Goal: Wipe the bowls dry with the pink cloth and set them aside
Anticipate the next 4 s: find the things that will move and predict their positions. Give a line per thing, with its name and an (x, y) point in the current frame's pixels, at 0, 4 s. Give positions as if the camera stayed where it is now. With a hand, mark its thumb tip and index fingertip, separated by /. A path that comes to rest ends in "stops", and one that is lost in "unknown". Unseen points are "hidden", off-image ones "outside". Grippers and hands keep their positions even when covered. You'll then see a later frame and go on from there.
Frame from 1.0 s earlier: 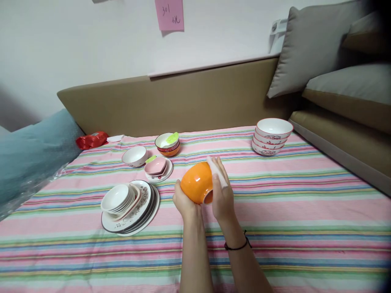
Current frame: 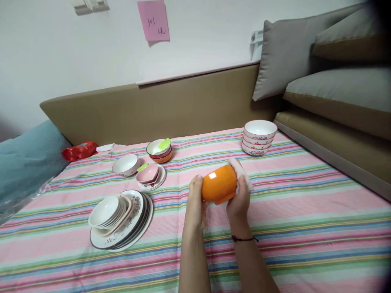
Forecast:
orange bowl with white inside: (219, 184) (206, 183)
pale pink cloth: (241, 173) (207, 204)
left hand: (198, 175)/(203, 174) (188, 175)/(188, 168)
right hand: (243, 175)/(232, 164) (225, 175)/(212, 171)

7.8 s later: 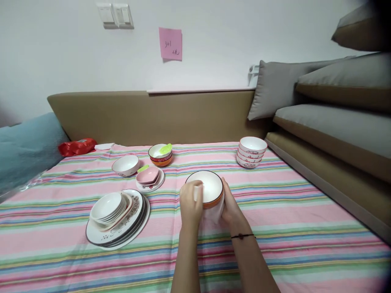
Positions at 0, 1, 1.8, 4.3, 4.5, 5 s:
orange bowl with white inside: (205, 189) (196, 194) (182, 189) (180, 185) (188, 189) (189, 193)
pale pink cloth: (213, 213) (212, 186) (228, 193) (195, 191) (208, 188) (206, 188)
left hand: (201, 189)/(201, 182) (181, 185)/(185, 187) (162, 190)/(170, 182) (175, 185)/(184, 178) (171, 185)/(180, 179) (171, 188)/(178, 184)
right hand: (219, 179)/(206, 179) (209, 188)/(208, 178) (235, 187)/(226, 184) (194, 209)/(186, 195) (208, 194)/(203, 178) (207, 194)/(200, 179)

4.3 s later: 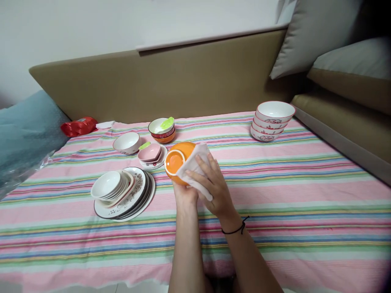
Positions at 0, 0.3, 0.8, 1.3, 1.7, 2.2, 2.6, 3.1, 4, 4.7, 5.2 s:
orange bowl with white inside: (180, 162) (189, 166) (191, 170) (184, 170) (188, 169) (202, 164) (210, 162) (215, 166) (203, 165) (213, 168) (207, 168)
pale pink cloth: (197, 168) (213, 165) (210, 165) (203, 168) (216, 178) (211, 186) (212, 189) (213, 193) (213, 192) (227, 186) (221, 192)
left hand: (175, 162)/(185, 154) (170, 162)/(181, 155) (171, 165)/(178, 161) (165, 168)/(173, 165) (166, 166)/(173, 161) (190, 158)/(191, 179) (224, 169)/(220, 173) (201, 158)/(207, 158) (185, 162)/(191, 158) (196, 158)/(198, 150) (188, 161)/(197, 154)
right hand: (196, 189)/(186, 173) (213, 172)/(206, 153) (211, 172)/(203, 155) (203, 174)/(193, 164) (217, 175)/(210, 184) (225, 167)/(209, 165) unknown

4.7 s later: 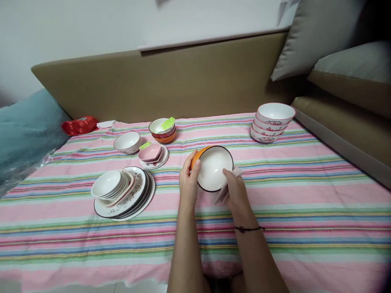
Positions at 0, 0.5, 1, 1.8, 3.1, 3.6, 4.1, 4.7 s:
orange bowl with white inside: (213, 168) (207, 168) (196, 168) (208, 170) (199, 168) (194, 169) (188, 166) (184, 167)
pale pink cloth: (227, 187) (220, 193) (221, 179) (205, 166) (224, 167) (199, 183) (196, 182) (225, 173)
left hand: (196, 159)/(198, 151) (188, 162)/(198, 155) (177, 164)/(183, 156) (192, 164)/(200, 160) (181, 161)/(189, 153) (178, 165)/(187, 157) (169, 163)/(175, 152) (164, 166)/(170, 155)
right hand: (223, 168)/(222, 167) (218, 167)/(216, 177) (229, 161)/(218, 159) (205, 174)/(191, 162) (226, 168)/(218, 155) (180, 193)/(181, 193) (203, 196)/(185, 185) (238, 165)/(229, 161)

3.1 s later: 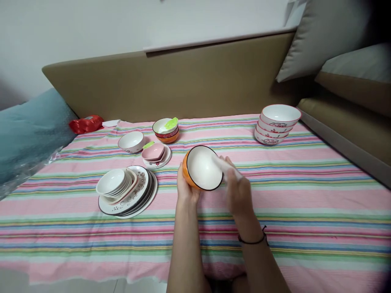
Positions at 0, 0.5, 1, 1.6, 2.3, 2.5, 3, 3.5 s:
orange bowl with white inside: (202, 168) (196, 169) (190, 166) (187, 167) (192, 168) (191, 171) (210, 181) (204, 165)
pale pink cloth: (227, 168) (202, 184) (199, 182) (228, 174) (224, 175) (205, 196) (221, 198) (212, 183)
left hand: (184, 161)/(192, 153) (181, 165)/(190, 157) (172, 163)/(178, 152) (168, 165)/(173, 155) (173, 164)/(179, 154) (173, 165)/(178, 158) (193, 164)/(199, 154) (182, 158)/(200, 160)
right hand: (230, 169)/(221, 156) (182, 192)/(183, 192) (205, 196)/(188, 185) (242, 166)/(232, 162) (225, 183)/(218, 161) (196, 198)/(187, 194) (214, 167)/(209, 163) (198, 196)/(194, 181)

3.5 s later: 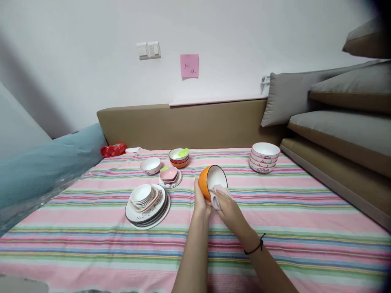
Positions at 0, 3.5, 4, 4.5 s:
orange bowl with white inside: (213, 182) (226, 195) stops
pale pink cloth: (219, 195) (232, 208) stops
right hand: (209, 204)/(206, 194) (229, 191)/(228, 188) stops

